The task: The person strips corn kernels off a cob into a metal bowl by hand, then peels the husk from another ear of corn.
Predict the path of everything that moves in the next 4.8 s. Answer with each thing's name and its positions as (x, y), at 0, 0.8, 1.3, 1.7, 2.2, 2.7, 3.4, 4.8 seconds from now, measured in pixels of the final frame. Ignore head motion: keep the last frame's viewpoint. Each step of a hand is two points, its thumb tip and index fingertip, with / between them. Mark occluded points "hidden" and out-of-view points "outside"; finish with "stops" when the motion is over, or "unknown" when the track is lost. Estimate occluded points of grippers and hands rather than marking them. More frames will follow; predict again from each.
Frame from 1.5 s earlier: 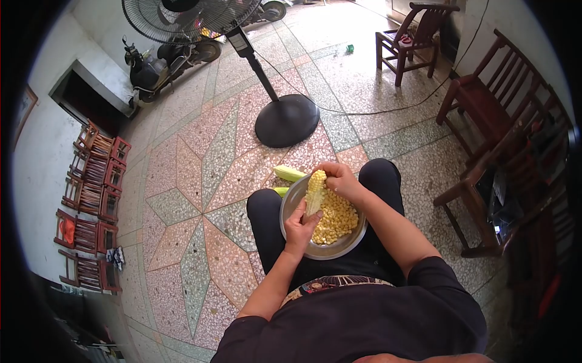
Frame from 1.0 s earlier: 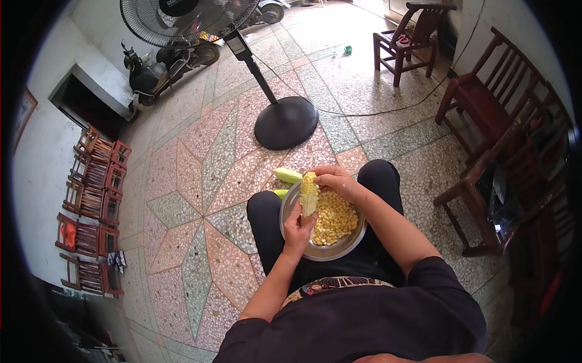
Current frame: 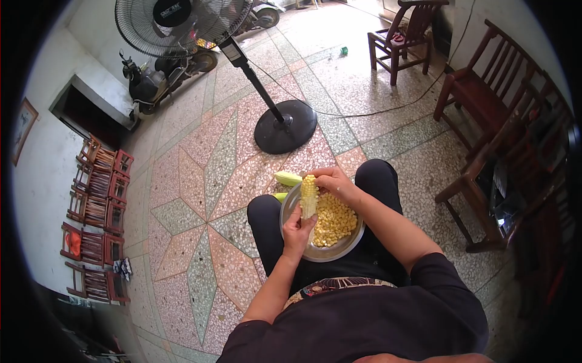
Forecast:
partly shelled corn cob: (308, 208) (310, 207) (308, 205) (302, 204) (302, 207) (306, 214) (306, 216) (302, 219)
left hand: (316, 217)/(304, 200) (317, 217)/(302, 200) (315, 215)/(300, 197) (309, 215)/(295, 196) (309, 216)/(296, 201) (307, 220)/(306, 208) (307, 222)/(303, 208) (302, 227)/(298, 212)

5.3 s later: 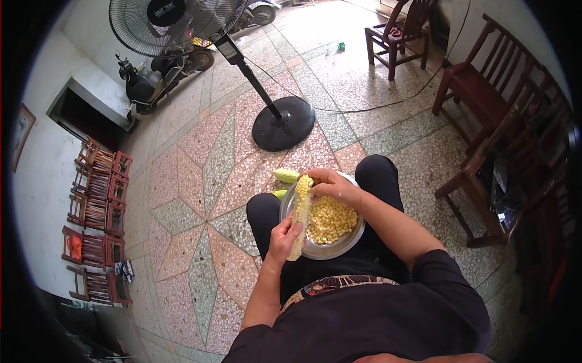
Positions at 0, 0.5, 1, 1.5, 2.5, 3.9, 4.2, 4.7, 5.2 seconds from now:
left hand: (300, 225)/(302, 210) (300, 226)/(296, 210) (301, 225)/(295, 209) (302, 225)/(296, 209) (303, 222)/(297, 207) (305, 220)/(292, 201) stops

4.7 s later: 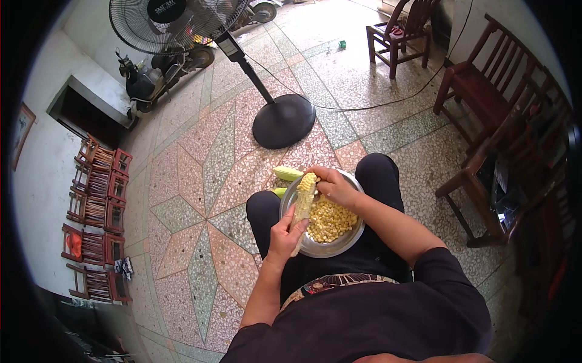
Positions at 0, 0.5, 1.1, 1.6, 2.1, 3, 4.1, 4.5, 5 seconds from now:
left hand: (306, 221)/(294, 204) (305, 222)/(292, 203) (306, 222)/(291, 203) (306, 221)/(291, 203) (307, 221)/(294, 203) (308, 221)/(293, 203) (303, 226)/(291, 206) (299, 225)/(294, 207) (289, 222)/(296, 212)

